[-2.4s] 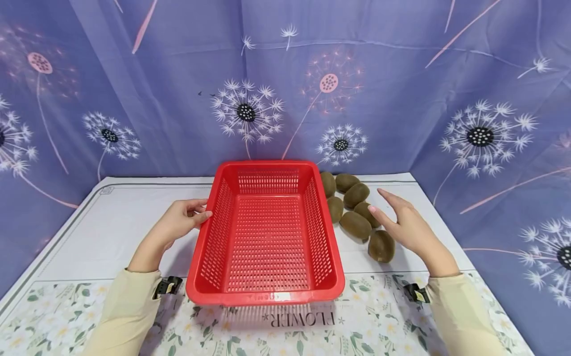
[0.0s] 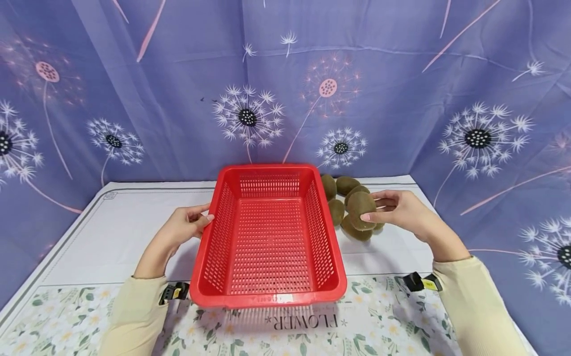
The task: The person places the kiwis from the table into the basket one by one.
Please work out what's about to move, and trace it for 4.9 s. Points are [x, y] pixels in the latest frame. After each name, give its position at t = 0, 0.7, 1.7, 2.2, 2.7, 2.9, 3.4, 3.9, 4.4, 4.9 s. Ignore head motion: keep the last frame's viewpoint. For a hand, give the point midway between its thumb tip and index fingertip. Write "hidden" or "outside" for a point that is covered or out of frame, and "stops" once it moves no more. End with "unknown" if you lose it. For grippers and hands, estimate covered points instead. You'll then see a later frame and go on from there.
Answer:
brown kiwi: [361, 211] [298, 183] [238, 225] [237, 263] [241, 277] stops
right hand: [368, 207] [303, 181] [242, 224] [239, 268] [242, 280] [242, 277] [241, 261] [248, 226] [287, 195] [326, 188]

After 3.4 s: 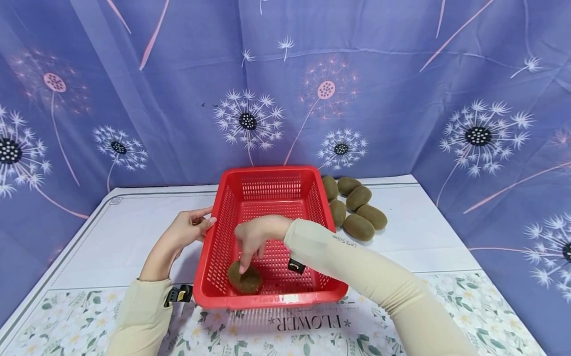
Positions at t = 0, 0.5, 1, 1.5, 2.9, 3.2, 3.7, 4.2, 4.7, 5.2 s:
brown kiwi: [359, 227] [359, 227] [359, 227] [359, 227] [358, 228] [357, 228] [356, 228] [354, 225] [352, 209] [342, 192]
right hand: [243, 262] [249, 227] [287, 197] [326, 188] [359, 225] [360, 230] [360, 231] [356, 226] [353, 210] [345, 193]

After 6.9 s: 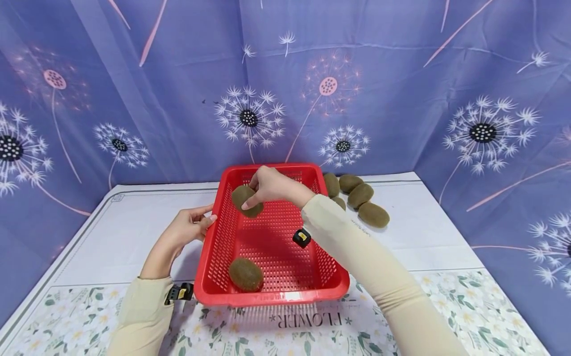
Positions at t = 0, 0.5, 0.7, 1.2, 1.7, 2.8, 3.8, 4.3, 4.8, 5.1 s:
brown kiwi: [247, 201] [244, 221] [246, 229] [250, 241] stops
right hand: [249, 203] [249, 225] [249, 231] [249, 239] [248, 242] [246, 215] [283, 173] [325, 171] [354, 184] [367, 192]

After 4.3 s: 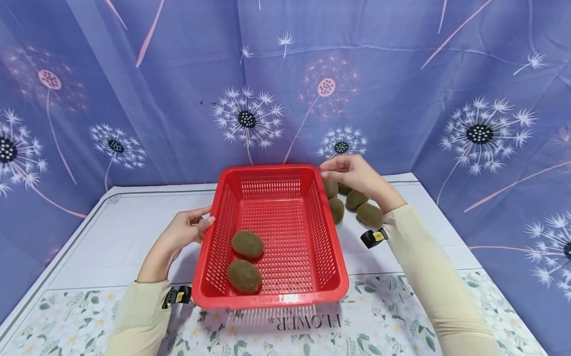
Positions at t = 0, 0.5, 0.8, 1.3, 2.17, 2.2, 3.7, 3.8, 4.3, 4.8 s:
brown kiwi: [370, 216] [370, 216] [370, 216] [370, 216] [370, 220] [370, 220] [358, 201] [356, 199] [344, 184] [323, 168]
right hand: [324, 172] [352, 185] [365, 193] [375, 204] [373, 217] [373, 217] [362, 196] [361, 194] [349, 179] [327, 163]

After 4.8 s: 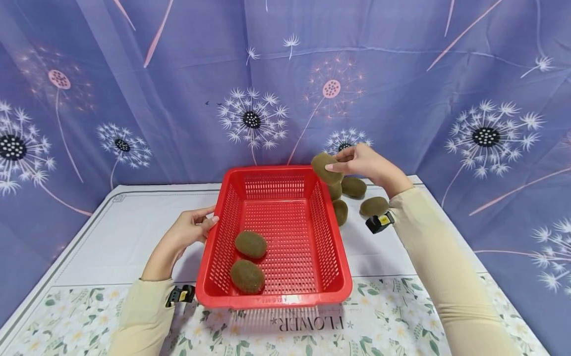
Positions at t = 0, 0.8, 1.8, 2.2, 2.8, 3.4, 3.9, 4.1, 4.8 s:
brown kiwi: [327, 169] [287, 162] [252, 189] [253, 206] [256, 219] stops
right hand: [331, 164] [289, 158] [254, 187] [256, 205] [259, 214] [256, 213] [254, 201] [255, 190] [297, 157]

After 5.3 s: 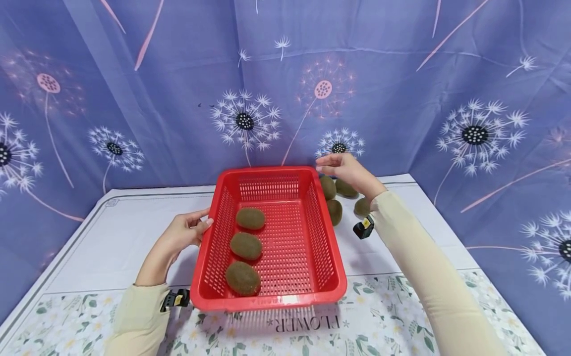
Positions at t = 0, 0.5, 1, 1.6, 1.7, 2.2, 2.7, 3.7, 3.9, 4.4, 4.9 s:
brown kiwi: [335, 212] [335, 212] [335, 212] [334, 214] [333, 213] [335, 201] [337, 178] [278, 157] [269, 162] [262, 179] [263, 195]
right hand: [319, 167] [334, 190] [333, 203] [334, 214] [336, 212] [341, 198] [344, 173] [281, 155] [271, 159] [265, 177] [265, 195]

